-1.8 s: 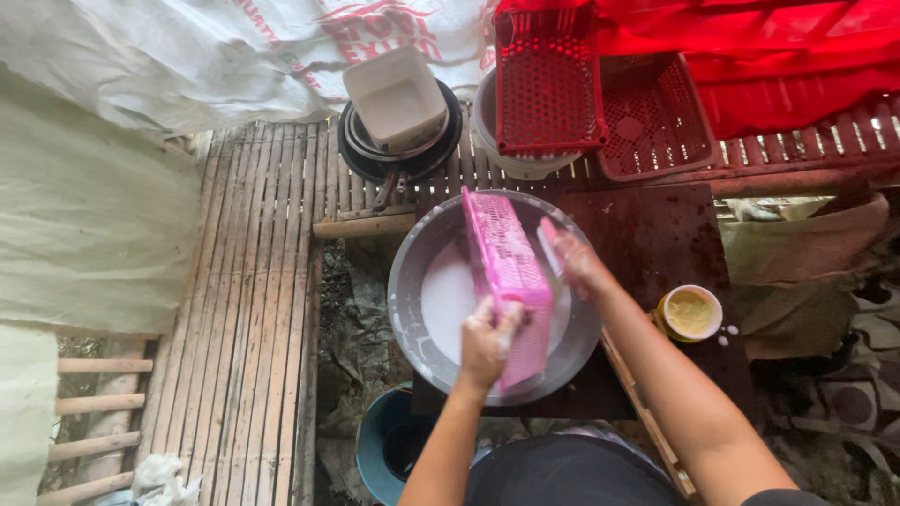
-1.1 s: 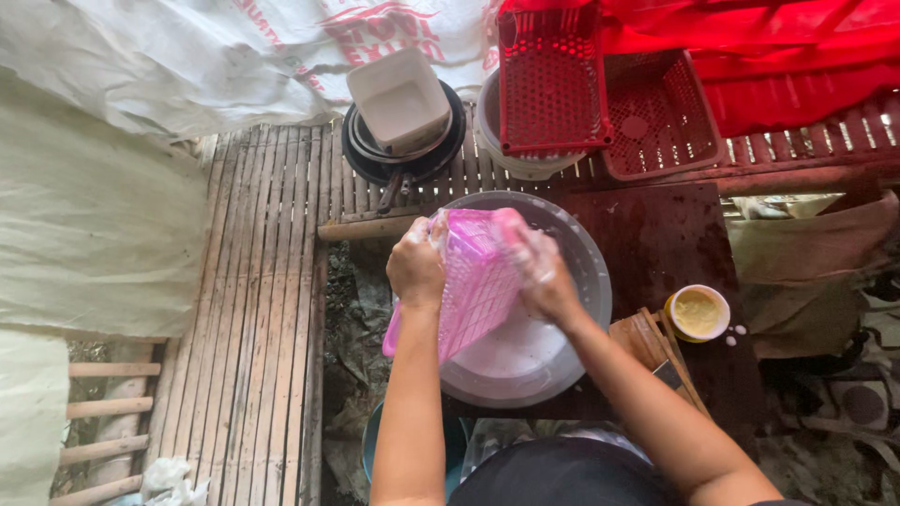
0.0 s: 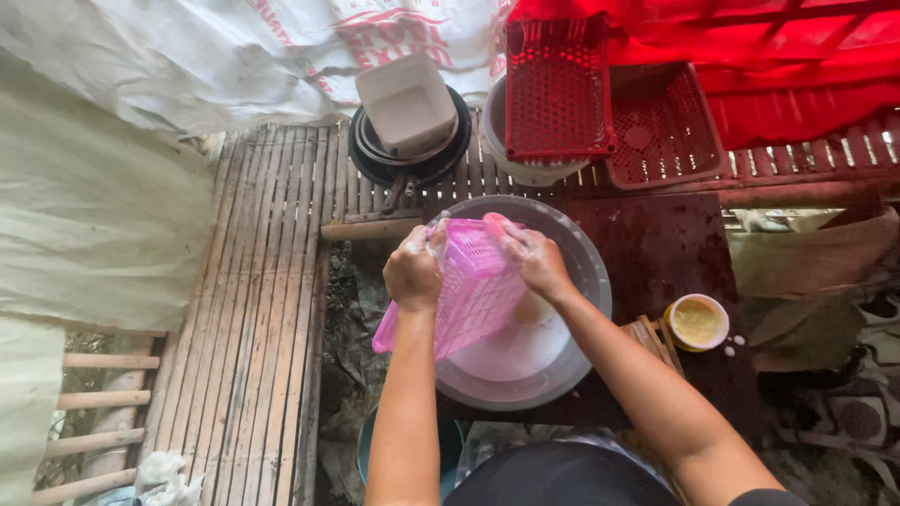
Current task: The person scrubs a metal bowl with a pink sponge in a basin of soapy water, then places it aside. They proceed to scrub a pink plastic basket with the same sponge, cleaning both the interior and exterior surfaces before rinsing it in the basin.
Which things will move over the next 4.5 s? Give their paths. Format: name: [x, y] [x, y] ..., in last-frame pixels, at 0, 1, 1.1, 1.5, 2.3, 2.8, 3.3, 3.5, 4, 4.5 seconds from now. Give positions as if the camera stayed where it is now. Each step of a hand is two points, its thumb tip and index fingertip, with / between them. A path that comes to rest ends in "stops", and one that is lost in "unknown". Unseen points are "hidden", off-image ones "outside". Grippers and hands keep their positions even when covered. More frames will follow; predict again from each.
pink plastic basket: [461, 288] [470, 303] [467, 298] [468, 297] [484, 289] [478, 275] [474, 280] [473, 281] [463, 276] [465, 277]
pink scrub brush: [501, 229] [484, 238] [474, 275] [471, 262] [499, 203] [490, 222] [478, 245] [475, 222] [460, 258] [462, 269]
left hand: [439, 221]/[429, 234] [437, 240]/[438, 225] [434, 238]/[436, 226] [442, 235]/[443, 222] [453, 244]/[455, 220] [455, 260]/[446, 223] [458, 243]/[454, 217] [455, 243]/[453, 215] [440, 242]/[435, 214] [444, 248]/[438, 220]
right hand: [499, 236]/[497, 216] [485, 268]/[484, 240] [477, 300]/[473, 273] [476, 289]/[473, 261] [497, 224]/[503, 204] [531, 301]/[533, 275] [482, 277]/[478, 241] [477, 249]/[477, 220] [465, 283]/[459, 250] [469, 301]/[459, 268]

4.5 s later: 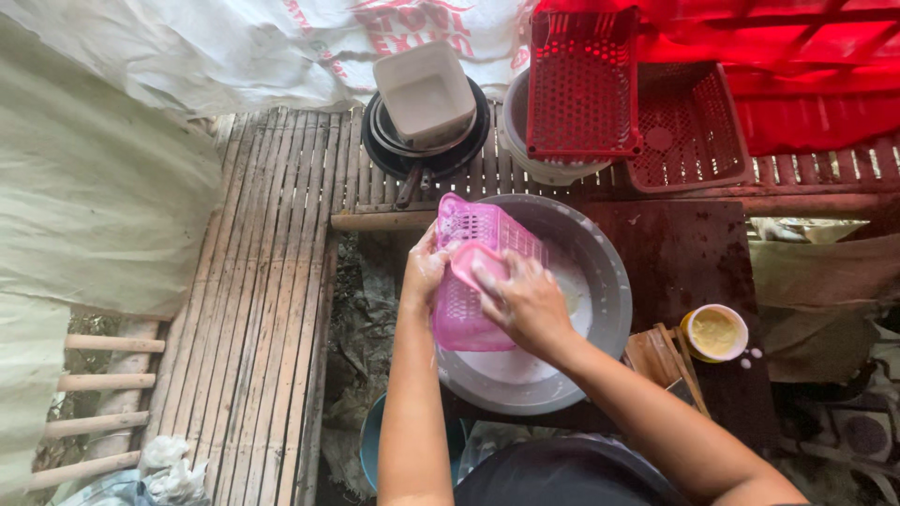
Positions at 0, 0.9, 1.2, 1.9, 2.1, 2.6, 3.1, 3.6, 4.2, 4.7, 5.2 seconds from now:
pink plastic basket: [478, 275] [483, 277] [486, 295] [480, 298] [473, 275] [490, 256] [501, 273] [504, 273] [489, 294] [484, 292] [478, 283]
pink scrub brush: [478, 267] [507, 216] [497, 246] [551, 260] [557, 286] [555, 260] [527, 208] [499, 245] [509, 234] [507, 220] [561, 263]
left hand: [459, 245]/[453, 216] [447, 236]/[444, 222] [422, 261]/[424, 260] [407, 268]/[410, 270] [405, 269]/[397, 245] [460, 279]/[454, 235] [473, 223]/[486, 212] [466, 220]/[484, 215] [462, 238]/[459, 226] [456, 236]/[452, 224] [444, 290]/[406, 284]
right hand: [484, 300]/[476, 266] [500, 235]/[508, 203] [496, 269]/[498, 247] [549, 268]/[556, 250] [545, 291]/[554, 274] [548, 270]/[557, 250] [512, 243]/[524, 204] [497, 275]/[504, 236] [508, 259]/[508, 229] [502, 241]/[508, 214] [564, 256]/[573, 253]

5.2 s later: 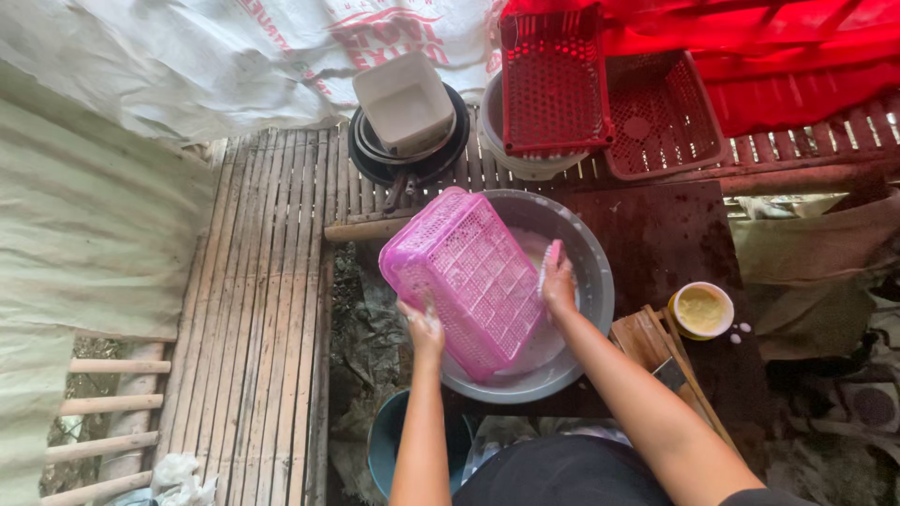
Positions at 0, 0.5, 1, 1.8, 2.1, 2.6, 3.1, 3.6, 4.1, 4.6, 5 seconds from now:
pink plastic basket: [468, 285] [478, 301] [474, 305] [476, 308] stops
pink scrub brush: [551, 261] [552, 300] [488, 271] [471, 258] [468, 246] [457, 281] [446, 253] [443, 282] [466, 247] [538, 276] [551, 272]
left hand: [434, 294]/[398, 290] [437, 260]/[426, 258] [427, 272]/[427, 278] [427, 273]/[425, 280] [425, 275]/[424, 283] [424, 277]/[423, 284] [423, 278]/[427, 283] [402, 277]/[428, 280] [435, 271]/[433, 274] [430, 285]/[416, 292] [424, 304]/[427, 311]
right hand: [553, 254]/[563, 250] [541, 320]/[551, 284] [483, 293]/[487, 263] [470, 280]/[476, 251] [466, 270]/[468, 241] [462, 311]/[453, 285] [455, 274]/[446, 247] [445, 293]/[438, 268] [462, 276]/[465, 244] [535, 288]/[550, 260] [531, 290]/[547, 253]

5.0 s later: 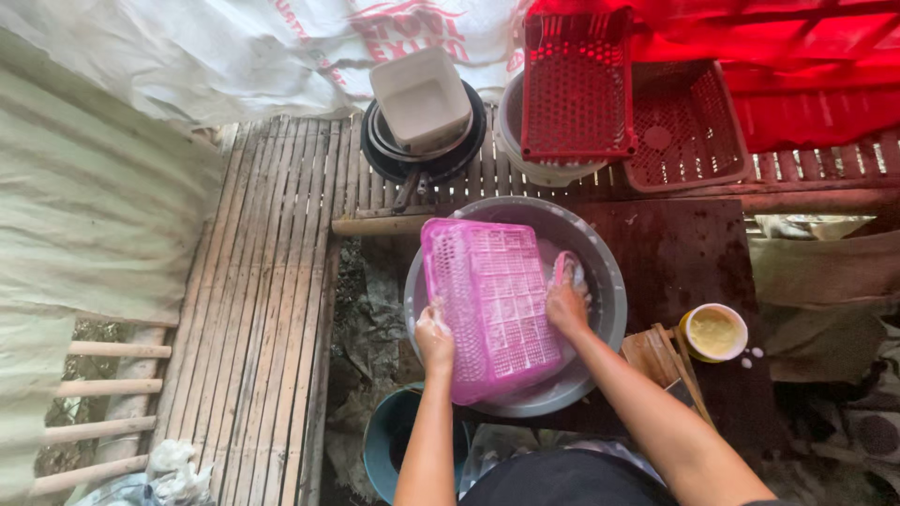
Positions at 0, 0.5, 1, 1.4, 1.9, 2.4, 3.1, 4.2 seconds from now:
pink plastic basket: [491, 308] [494, 305] [488, 303] [491, 307] [493, 307] [493, 305] [532, 289] [481, 286]
pink scrub brush: [567, 273] [542, 271] [539, 268] [542, 264] [541, 252] [551, 274] [617, 223] hidden
left hand: [436, 298]/[439, 305] [445, 296]/[450, 307] [439, 295]/[444, 309] [439, 297]/[442, 308] [439, 295]/[443, 306] [440, 295]/[444, 303] [542, 336]/[535, 322] [466, 300]/[440, 278]
right hand: [545, 290]/[564, 253] [528, 291]/[542, 261] [528, 284]/[540, 264] [529, 277]/[543, 251] [526, 255]/[545, 230] [539, 283]/[555, 261] [620, 208]/[600, 218] [540, 329]/[553, 290]

